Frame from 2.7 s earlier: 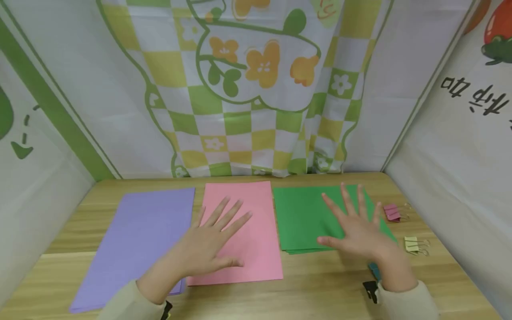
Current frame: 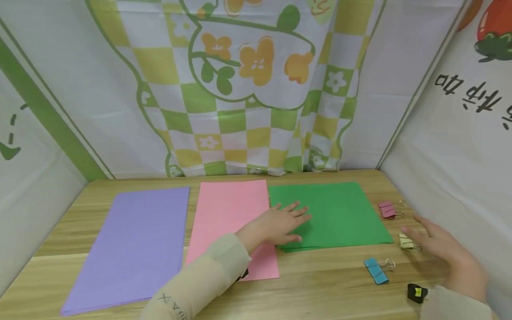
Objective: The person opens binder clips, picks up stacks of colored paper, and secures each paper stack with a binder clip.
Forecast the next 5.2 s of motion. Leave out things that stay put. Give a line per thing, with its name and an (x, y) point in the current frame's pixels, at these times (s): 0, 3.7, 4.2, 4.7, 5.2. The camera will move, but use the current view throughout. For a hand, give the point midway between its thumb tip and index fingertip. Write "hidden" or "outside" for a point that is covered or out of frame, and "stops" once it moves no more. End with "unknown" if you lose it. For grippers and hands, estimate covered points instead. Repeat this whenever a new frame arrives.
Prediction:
yellow binder clip: (407, 241) (412, 213) (422, 206) (421, 197) (426, 188)
left hand: (299, 226) (300, 233) (301, 233) (301, 233) (301, 237)
right hand: (399, 218) (409, 213) (416, 208) (417, 201) (425, 191)

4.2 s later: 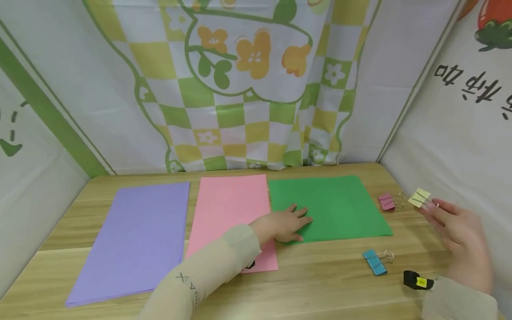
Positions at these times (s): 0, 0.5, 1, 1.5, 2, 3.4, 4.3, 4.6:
green paper stack: (326, 208) (326, 208) (327, 211) (327, 211) (327, 211) (328, 214) (328, 221) (328, 224)
yellow binder clip: (420, 198) (420, 190) (424, 180) (421, 177) (411, 180) (405, 180) (411, 176) (417, 175)
left hand: (300, 227) (300, 227) (300, 231) (298, 208) (292, 197) (286, 194) (282, 193) (277, 197)
right hand: (415, 201) (416, 194) (424, 184) (424, 180) (414, 180) (407, 181) (413, 180) (415, 181)

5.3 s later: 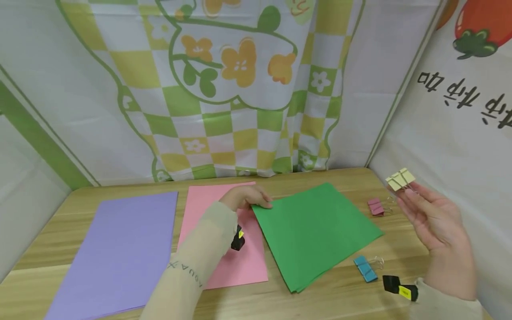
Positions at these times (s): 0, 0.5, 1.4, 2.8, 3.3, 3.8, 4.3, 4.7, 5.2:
green paper stack: (314, 233) (310, 227) (302, 211) (283, 197) (266, 177) (256, 169) (258, 174) (258, 174) (262, 178)
yellow binder clip: (401, 180) (392, 183) (389, 182) (360, 185) (346, 183) (330, 180) (329, 178) (327, 180) (320, 182)
left hand: (265, 204) (259, 201) (252, 197) (225, 202) (205, 199) (195, 201) (193, 204) (195, 204) (199, 204)
right hand: (396, 187) (391, 187) (386, 187) (359, 189) (346, 185) (331, 182) (329, 180) (330, 182) (323, 183)

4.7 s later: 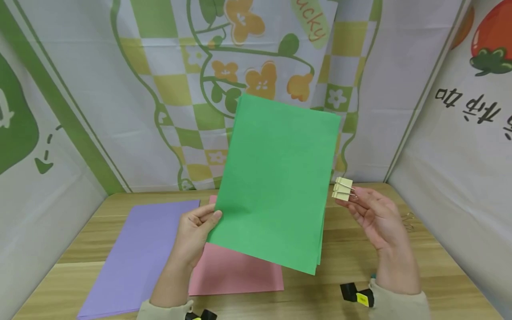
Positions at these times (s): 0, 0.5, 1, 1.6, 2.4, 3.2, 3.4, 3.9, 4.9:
green paper stack: (277, 181) (280, 185) (285, 187) (287, 196) (291, 205) (299, 205) (301, 206) (311, 212) (324, 226)
yellow binder clip: (342, 188) (336, 191) (330, 193) (334, 193) (334, 196) (341, 194) (342, 195) (348, 197) (355, 212)
left hand: (218, 208) (221, 209) (225, 210) (231, 217) (244, 203) (253, 203) (256, 204) (265, 209) (277, 219)
right hand: (346, 191) (339, 192) (332, 192) (332, 190) (333, 191) (338, 191) (340, 191) (345, 193) (350, 207)

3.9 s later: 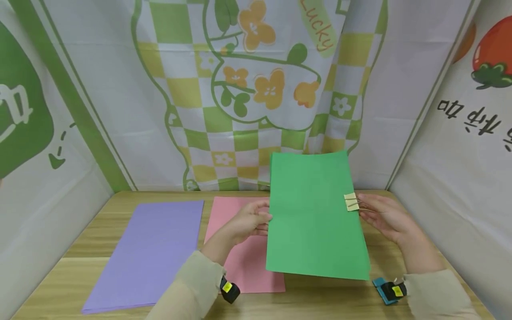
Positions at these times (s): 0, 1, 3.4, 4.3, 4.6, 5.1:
green paper stack: (314, 215) (327, 229) (329, 240) stops
yellow binder clip: (351, 202) (358, 216) (358, 228) stops
left hand: (269, 211) (281, 222) (272, 225) (248, 244) (246, 247) unknown
right hand: (348, 197) (353, 211) (372, 217) (393, 226) (390, 242) (387, 266)

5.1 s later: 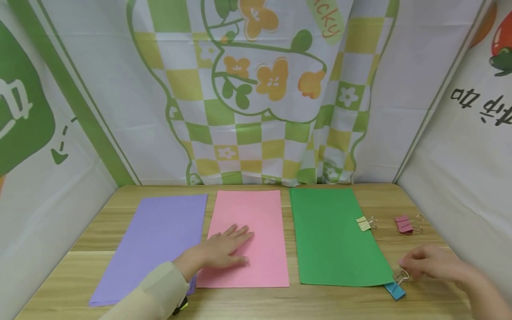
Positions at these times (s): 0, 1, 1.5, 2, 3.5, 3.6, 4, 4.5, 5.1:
blue binder clip: (395, 290) (400, 286) (403, 284) (403, 270) (401, 226) (400, 223) (396, 216) (386, 206) (375, 202)

